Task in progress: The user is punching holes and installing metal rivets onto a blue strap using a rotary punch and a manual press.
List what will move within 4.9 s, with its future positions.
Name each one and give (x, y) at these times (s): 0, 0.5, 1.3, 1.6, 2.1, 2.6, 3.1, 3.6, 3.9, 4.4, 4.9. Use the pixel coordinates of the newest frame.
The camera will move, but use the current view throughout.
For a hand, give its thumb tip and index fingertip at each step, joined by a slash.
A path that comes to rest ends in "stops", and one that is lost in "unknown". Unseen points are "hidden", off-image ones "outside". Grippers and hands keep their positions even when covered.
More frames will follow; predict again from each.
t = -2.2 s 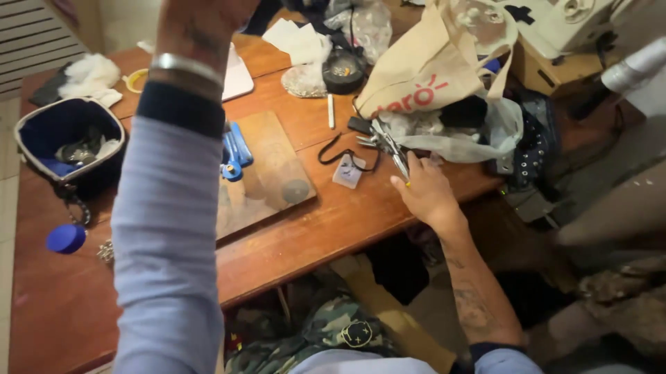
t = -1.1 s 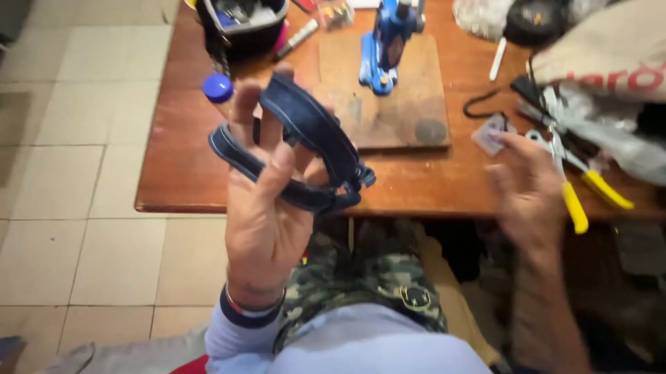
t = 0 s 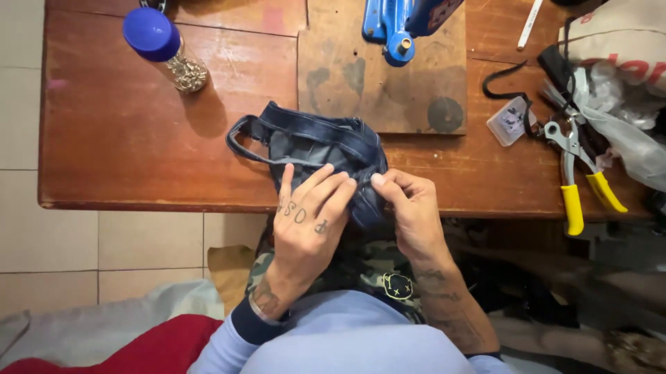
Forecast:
blue denim strap piece: (317, 151) (326, 165) (390, 197) (394, 227) (403, 223) (386, 191) (379, 191) (373, 227) (345, 224) (343, 246) (339, 247)
left hand: (343, 205)/(350, 186) (356, 217)/(357, 215) (392, 218)/(381, 199) (403, 233)/(397, 222) (401, 241)/(411, 214) (391, 229)/(407, 220) (372, 225)/(387, 220) (382, 262)/(384, 231) (364, 266)/(365, 260) (362, 266)/(358, 261) (369, 271)/(362, 265)
right hand: (378, 182)/(378, 200) (378, 206)/(379, 195) (437, 214)/(448, 197) (449, 202)/(443, 206) (446, 221)/(416, 201) (430, 207)/(391, 217) (390, 233)/(386, 239) (406, 265)/(395, 238) (384, 261)/(377, 244) (390, 258)/(390, 246) (377, 264)/(377, 257)

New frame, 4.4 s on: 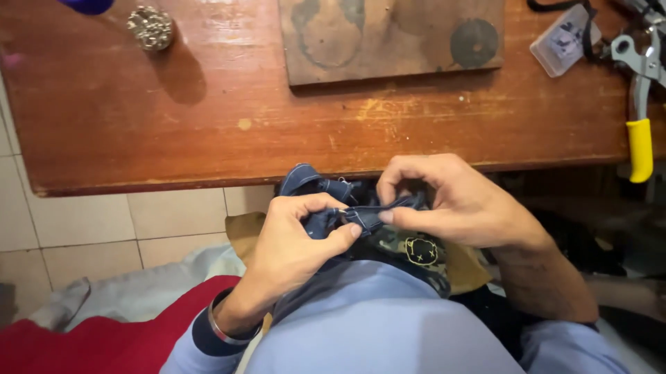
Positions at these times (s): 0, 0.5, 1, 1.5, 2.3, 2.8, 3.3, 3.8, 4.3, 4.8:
blue denim strap piece: (333, 208) (329, 209) (331, 215) (327, 221) (345, 216) (347, 229) (351, 232) (321, 249) (315, 249) (317, 239)
yellow-handled rotary punch pliers: (645, 83) (645, 83) (645, 83) (645, 83) (645, 83) (651, 101) outside (407, 214) (397, 221) (391, 222)
left hand: (355, 229)/(352, 223) (363, 235)/(357, 228) (357, 230)/(353, 226) (352, 233)/(348, 227) (347, 224)/(343, 228) (340, 241)/(338, 242) (349, 241)/(346, 236) (340, 258)/(339, 239) (335, 257)/(333, 238) (340, 241)/(335, 223)
right hand: (386, 222)/(387, 207) (371, 228)/(371, 220) (368, 226)/(366, 218) (360, 221)/(359, 218) (544, 153)/(558, 144) (625, 151)/outside (659, 188)/outside (449, 215)/(429, 155) (454, 231)/(421, 165) (447, 244)/(435, 177)

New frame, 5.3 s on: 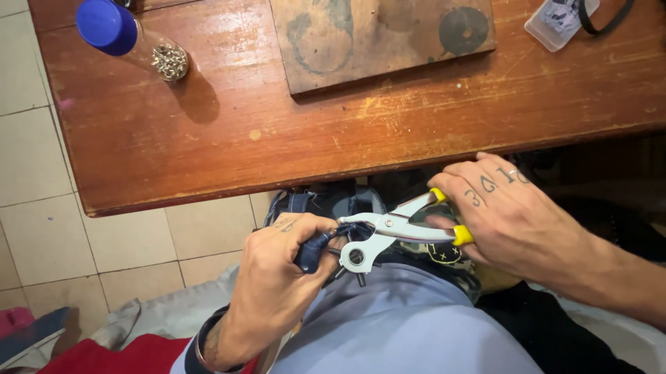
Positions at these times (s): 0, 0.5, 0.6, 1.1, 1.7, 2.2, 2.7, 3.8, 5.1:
blue denim strap piece: (316, 245) (318, 249) (318, 245) (318, 250) (341, 261) (345, 257) (342, 261) (365, 258) (352, 225)
yellow-handled rotary punch pliers: (396, 225) (404, 231) (404, 228) (407, 233) (419, 225) (418, 223) (418, 229) (431, 224) (441, 195)
left hand: (340, 249)/(336, 229) (343, 250)/(341, 233) (344, 249)/(342, 232) (349, 253)/(345, 238) (361, 260)/(359, 237) (359, 255)/(359, 233) (361, 262)/(359, 240) (375, 256)/(372, 233) (361, 235)/(357, 243)
right hand: (442, 228)/(439, 184) (444, 225)/(449, 188) (446, 223)/(449, 186) (460, 223)/(452, 186) (455, 200)/(463, 185) (457, 199)/(460, 185) (459, 199)/(448, 170) (456, 196)/(466, 184) (466, 252)/(430, 247)

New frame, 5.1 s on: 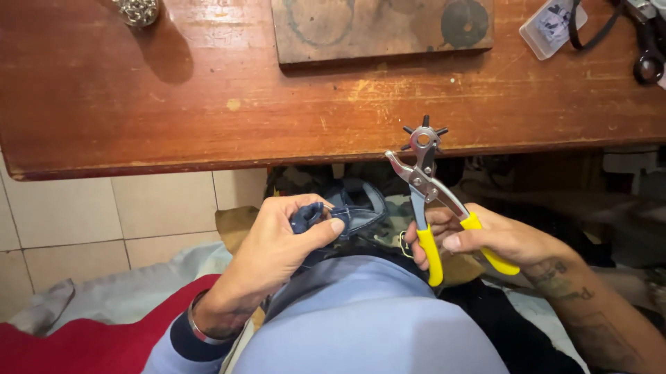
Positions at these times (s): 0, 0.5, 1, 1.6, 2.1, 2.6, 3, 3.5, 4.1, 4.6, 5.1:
blue denim strap piece: (333, 215) (317, 208) (332, 238) (323, 218) (323, 226) (320, 223) (322, 234) (321, 230) stops
yellow-handled rotary punch pliers: (427, 189) (421, 193) (396, 208) (385, 213) (385, 225) (383, 219) (391, 237) (386, 232) (381, 224) (387, 226) (387, 227)
left hand: (342, 226)/(337, 234) (322, 214)/(322, 216) (354, 261)/(354, 252) (353, 272)/(367, 258) (356, 286)/(367, 274) (356, 287)/(366, 271) (357, 293)/(365, 282) (358, 289)/(364, 279) stops
right hand: (445, 247)/(407, 241) (424, 241)/(393, 222) (374, 226)/(371, 216) (442, 190)/(378, 192) (411, 206)/(389, 192) (427, 195)/(389, 185) (418, 223)/(402, 175) (417, 213)/(388, 193) (425, 204)/(377, 205) (414, 210)/(396, 193) (422, 207)/(400, 196)

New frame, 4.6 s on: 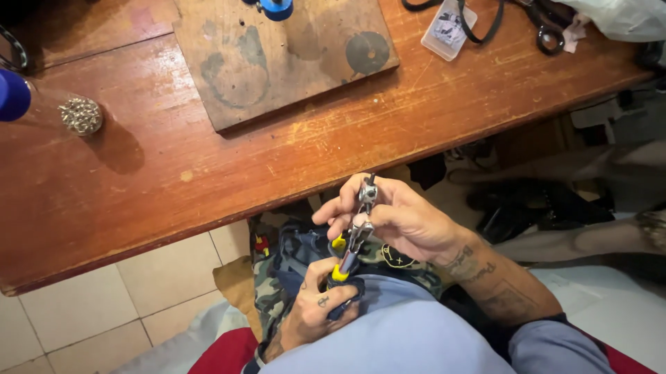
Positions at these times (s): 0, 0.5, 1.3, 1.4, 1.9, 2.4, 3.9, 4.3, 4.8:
blue denim strap piece: (304, 255) (304, 254) (303, 257) (303, 256) (311, 263) (277, 247) (276, 186) (264, 195) (264, 216)
yellow-handled rotary punch pliers: (356, 237) (358, 237) (356, 240) (356, 238) (316, 183) (404, 125) (358, 171) (335, 182) (335, 195)
left hand: (356, 302)/(356, 291) (353, 303)/(354, 290) (356, 303)/(357, 291) (357, 302)/(357, 291) (329, 273)/(325, 261) (297, 264)/(295, 250) (270, 198)/(263, 188) (260, 204)/(258, 200) (244, 223)/(256, 214)
right hand: (364, 216)/(347, 205) (370, 212)/(351, 207) (356, 214)/(341, 206) (356, 213)/(344, 200) (371, 249)/(326, 183) (395, 185)/(387, 156) (408, 168)/(376, 128) (383, 178)/(350, 134) (388, 194)/(351, 149)

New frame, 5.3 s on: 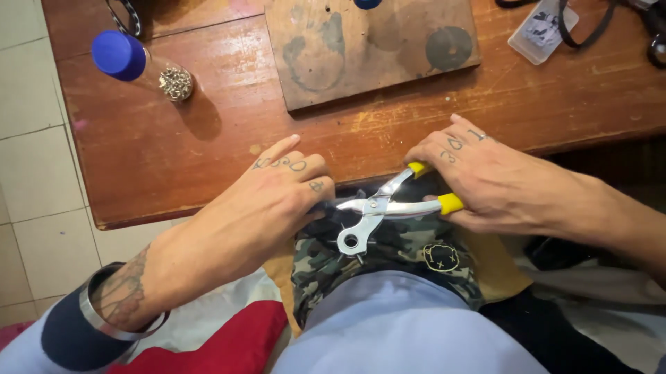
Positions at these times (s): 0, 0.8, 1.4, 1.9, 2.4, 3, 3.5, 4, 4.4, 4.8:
blue denim strap piece: (328, 212) (317, 195) (318, 191) (315, 193) (315, 196) (323, 223) (356, 242) (387, 251) (397, 252) (373, 248)
yellow-handled rotary punch pliers: (383, 206) (390, 197) (390, 191) (389, 190) (393, 191) (400, 223) (421, 262) (437, 249) (442, 242) (430, 244)
left hand: (320, 218)/(326, 211) (331, 200)/(326, 191) (330, 199)/(327, 184) (332, 199)/(325, 187) (327, 206)/(327, 186) (336, 230)/(334, 217) (373, 256)/(372, 246) (393, 265)/(392, 244) (403, 265)/(402, 247) (394, 255)/(385, 241)
right hand: (444, 213)/(408, 156) (427, 212)/(430, 163) (429, 207)/(429, 157) (423, 202)/(426, 159) (434, 196)/(436, 167) (440, 231)/(433, 202) (436, 274)/(448, 241) (453, 236)/(465, 217) (457, 239)/(463, 219) (449, 252)/(452, 236)

